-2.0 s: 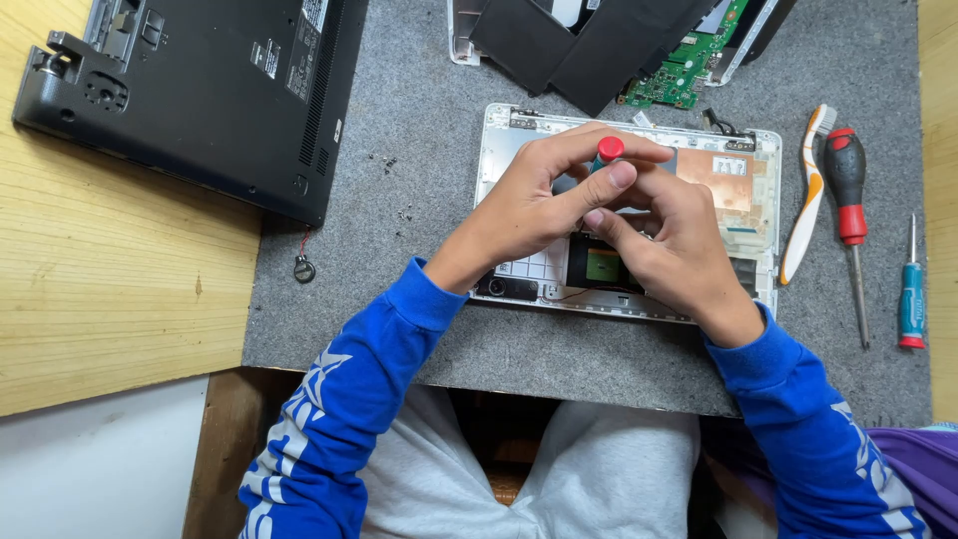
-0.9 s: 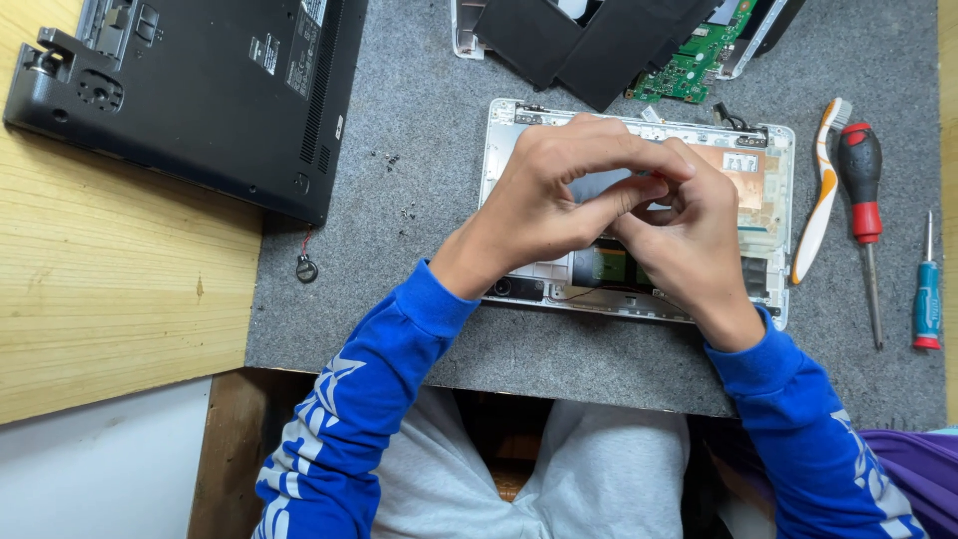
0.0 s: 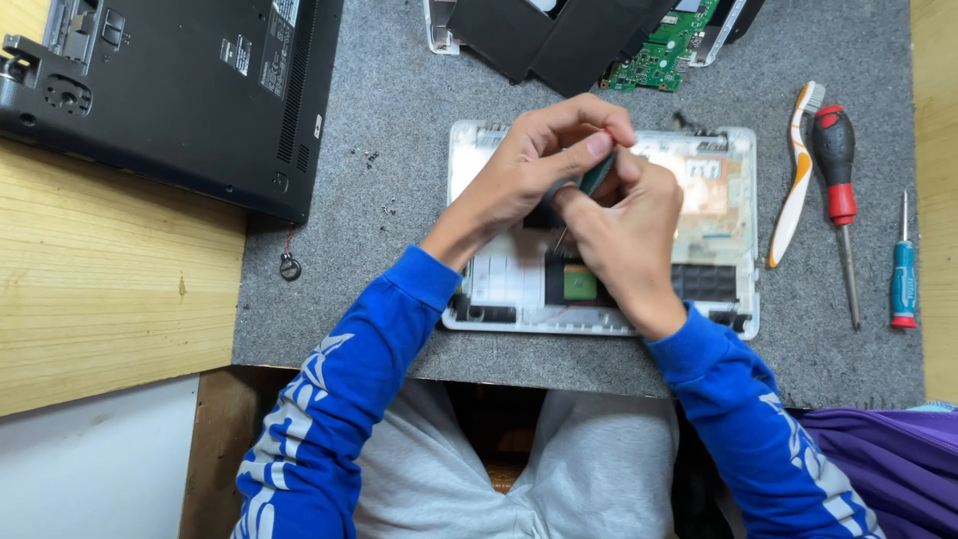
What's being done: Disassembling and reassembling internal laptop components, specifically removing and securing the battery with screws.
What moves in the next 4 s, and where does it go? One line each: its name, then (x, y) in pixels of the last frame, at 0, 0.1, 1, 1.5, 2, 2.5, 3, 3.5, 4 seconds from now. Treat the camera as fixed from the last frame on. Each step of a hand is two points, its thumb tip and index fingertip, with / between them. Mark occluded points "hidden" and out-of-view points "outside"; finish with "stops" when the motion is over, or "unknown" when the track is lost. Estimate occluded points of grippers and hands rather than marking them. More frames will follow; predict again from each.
small teal screwdriver with red cap: (590, 180) (590, 176) (708, 169) (685, 173) (682, 168) (668, 176) (671, 159) (921, 178) (921, 149)
open white laptop chassis: (602, 229) (602, 229) (610, 198) (613, 196) (611, 194) (611, 194) (611, 194) (624, 195) (650, 197)
left hand: (613, 144)/(631, 144) (605, 138)/(617, 142) (640, 150)/(674, 133) (634, 150)/(655, 153) (705, 176)/(719, 144) (672, 152)/(710, 157) (689, 145)/(742, 141) (638, 177)/(649, 152) (650, 189)/(664, 154)
right hand: (572, 179)/(600, 208) (568, 188)/(606, 216) (668, 176)/(680, 168) (643, 178)/(653, 172) (641, 176)/(648, 193) (631, 195)/(638, 181) (621, 190)/(622, 179) (872, 192)/outside (820, 188)/(853, 164)

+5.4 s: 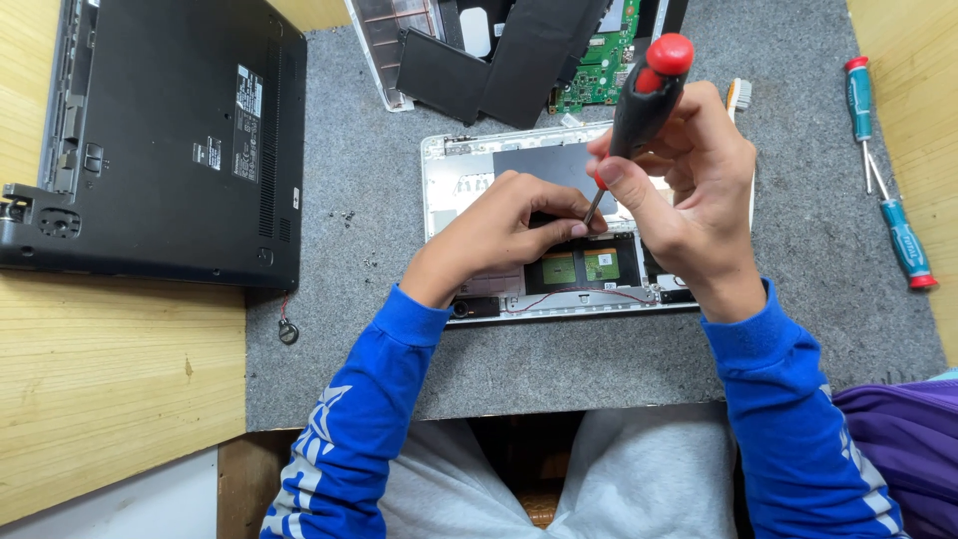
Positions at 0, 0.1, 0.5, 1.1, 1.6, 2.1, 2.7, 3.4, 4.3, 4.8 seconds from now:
large black and red screwdriver: (618, 154) (616, 156) (641, 85) (579, 191) (628, 50) (606, 171) (822, 119) (796, 117) stops
open white laptop chassis: (572, 223) (572, 223) (572, 223) (572, 223) (572, 223) (572, 223) (571, 282) (570, 229) stops
left hand: (588, 230)/(601, 234) (581, 224)/(613, 187) (723, 4)/(663, 93) (672, 200)/(654, 235) outside/(664, 54) (723, 4)/(666, 78) (652, 283)/(659, 199) (485, 132)/(499, 121) (381, 151)/(387, 147) (423, 138)/(405, 94)
right hand: (595, 162)/(635, 126) (595, 165)/(631, 130) (622, 182)/(630, 180) (570, 218)/(580, 222) (612, 171)/(652, 188) (569, 192)/(609, 156) (807, 138)/(836, 90) (721, 148)/(732, 133) (764, 159)/(748, 131) (664, 168)/(663, 161)

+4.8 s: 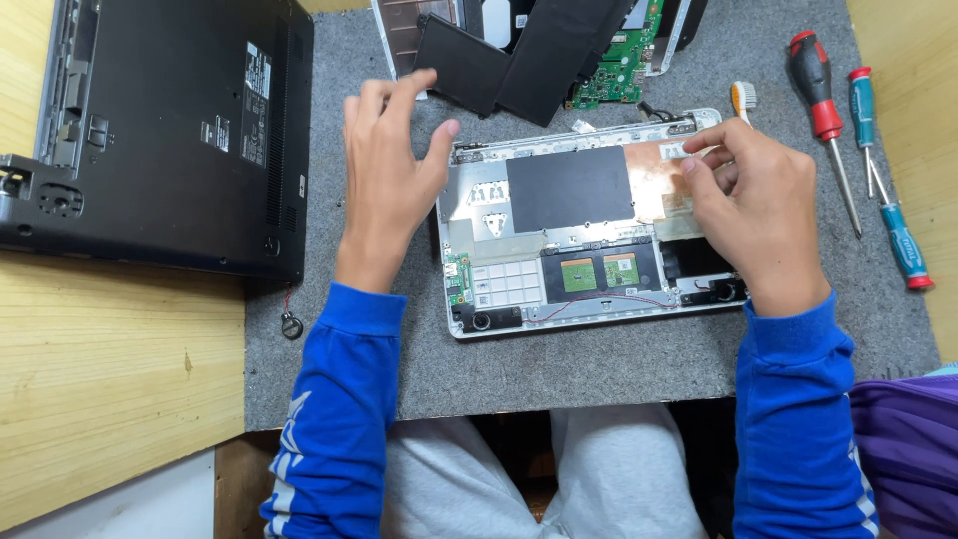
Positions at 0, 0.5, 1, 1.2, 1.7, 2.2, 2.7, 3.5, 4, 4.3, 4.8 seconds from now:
black L-shaped laptop battery: (545, 58) (548, 71) (599, 82) (651, 80) (583, 169) (491, 142) (523, 182) (502, 243) (565, 142) (578, 134) (567, 167)
left hand: (449, 124)/(432, 77) (500, 90)/(438, 37) (562, 123)/(546, 155) (572, 171)/(557, 188) (470, 60)/(562, 92) (493, 103)/(497, 72) (510, 119)/(521, 105) (472, 217)/(560, 158) (482, 96)/(516, 99) (493, 111)/(508, 85) (500, 187)/(550, 102)
right hand: (690, 164)/(690, 157) (695, 157)/(689, 153) (738, 107)/(755, 92) (732, 127)/(764, 70) (710, 151)/(708, 100) (695, 125)/(742, 84) (621, 222)/(612, 195) (603, 194)/(607, 211) (708, 161)/(707, 184) (677, 199)/(669, 227) (638, 179)/(675, 157)

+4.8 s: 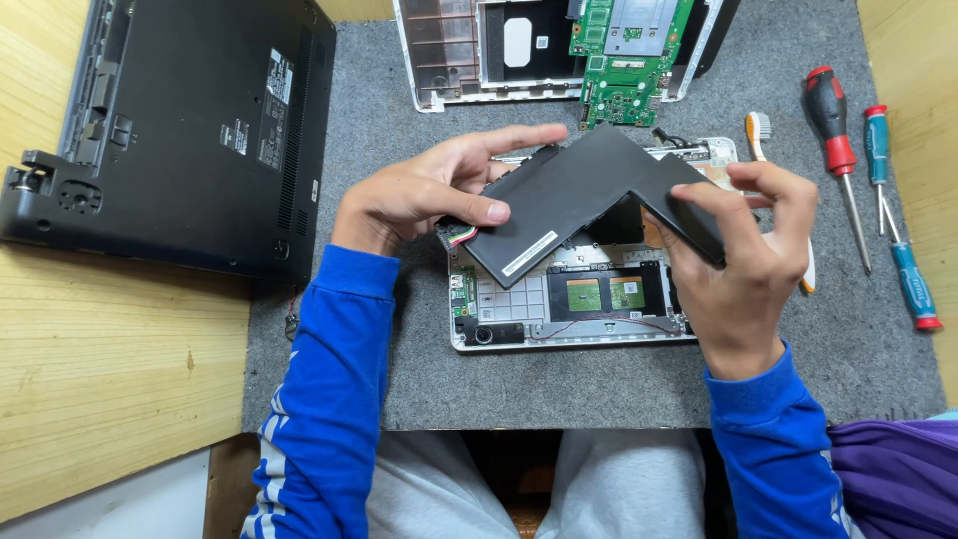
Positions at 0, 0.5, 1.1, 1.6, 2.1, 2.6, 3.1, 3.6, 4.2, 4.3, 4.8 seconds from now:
black L-shaped laptop battery: (576, 190) (526, 286) (553, 206) (544, 255) (533, 256) (533, 256) (531, 262) (531, 258) (536, 262) stops
left hand: (510, 210)/(563, 129) (551, 237)/(569, 227) (494, 167)/(520, 125) (487, 170)/(483, 172) (473, 173)/(479, 163) (476, 152)/(479, 162) (477, 154)/(477, 162) (475, 159)/(475, 165) (480, 154)/(486, 162) (479, 159)/(485, 169) (477, 164)/(481, 171)
right hand: (646, 207)/(683, 189) (632, 233)/(661, 205) (662, 224)/(672, 182) (637, 225)/(639, 202) (609, 240)/(622, 221) (605, 249)/(608, 226) (603, 249)/(611, 223) (629, 315)/(639, 297) (632, 321)/(647, 335) (626, 328)/(647, 331) (639, 327)/(654, 315)

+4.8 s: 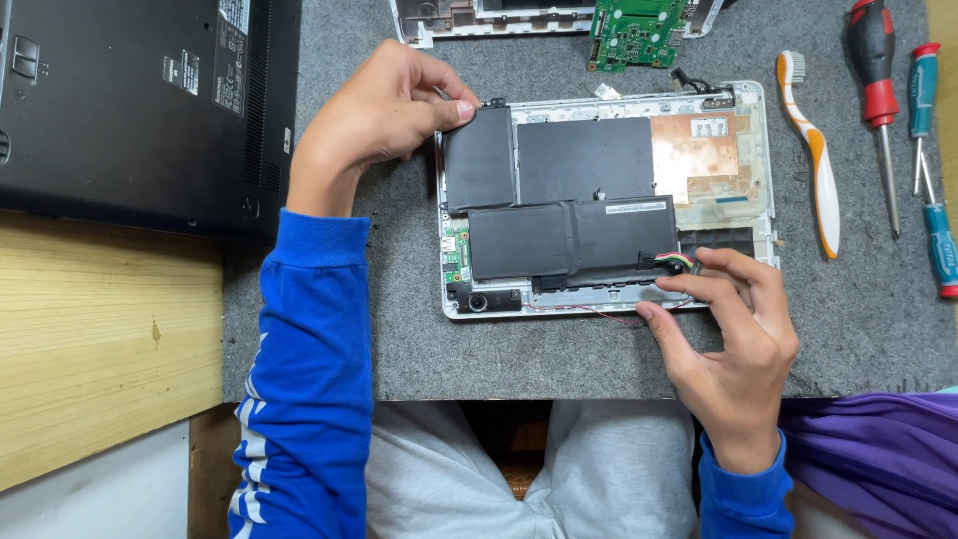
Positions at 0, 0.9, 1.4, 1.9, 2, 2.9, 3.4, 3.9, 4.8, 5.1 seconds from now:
black L-shaped laptop battery: (533, 229) (538, 231) (536, 240) (536, 241) (536, 243) (539, 238) (539, 238) (543, 242) stops
left hand: (472, 110)/(476, 119) (469, 110)/(476, 119) (478, 123)/(478, 123) (481, 126)/(479, 126) (482, 127)/(480, 127) (481, 152)/(476, 125) (475, 155)/(475, 125) (472, 162)/(482, 121) (474, 173)/(480, 130) (471, 172)/(478, 132)
right hand: (649, 297)/(667, 284) (692, 277)/(696, 270) (684, 284)/(695, 280) (748, 288)/(786, 275) (764, 291)/(797, 283) (724, 293)/(697, 290) (730, 301)/(713, 284) (721, 292)/(710, 285) stops

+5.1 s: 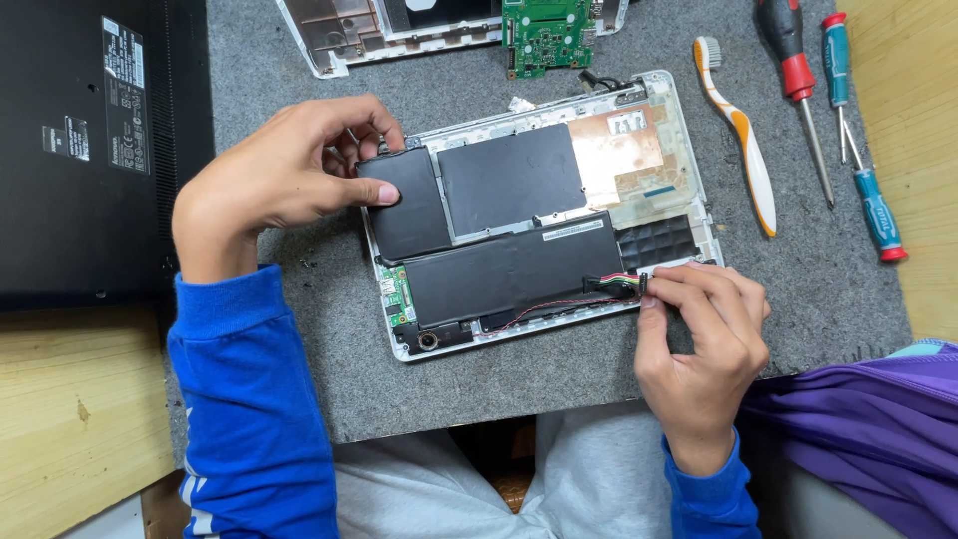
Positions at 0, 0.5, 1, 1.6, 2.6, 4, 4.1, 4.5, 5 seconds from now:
large black and red screwdriver: (798, 78) (798, 78) (798, 78) (798, 78) (798, 78) (825, 28) (827, 24) (813, 64) (819, 61)
left hand: (394, 201)/(396, 159) (400, 203)/(399, 162) (396, 203)/(397, 161) (398, 204)/(394, 163) (374, 148)/(361, 111) (240, 230)/(260, 207) (266, 255)/(274, 233) (303, 275)/(290, 265) (301, 240)/(297, 258)
right hand: (656, 288)/(646, 289) (658, 292)/(646, 291) (663, 299)/(649, 296) (668, 304)/(640, 293) (655, 301)/(630, 301) unknown

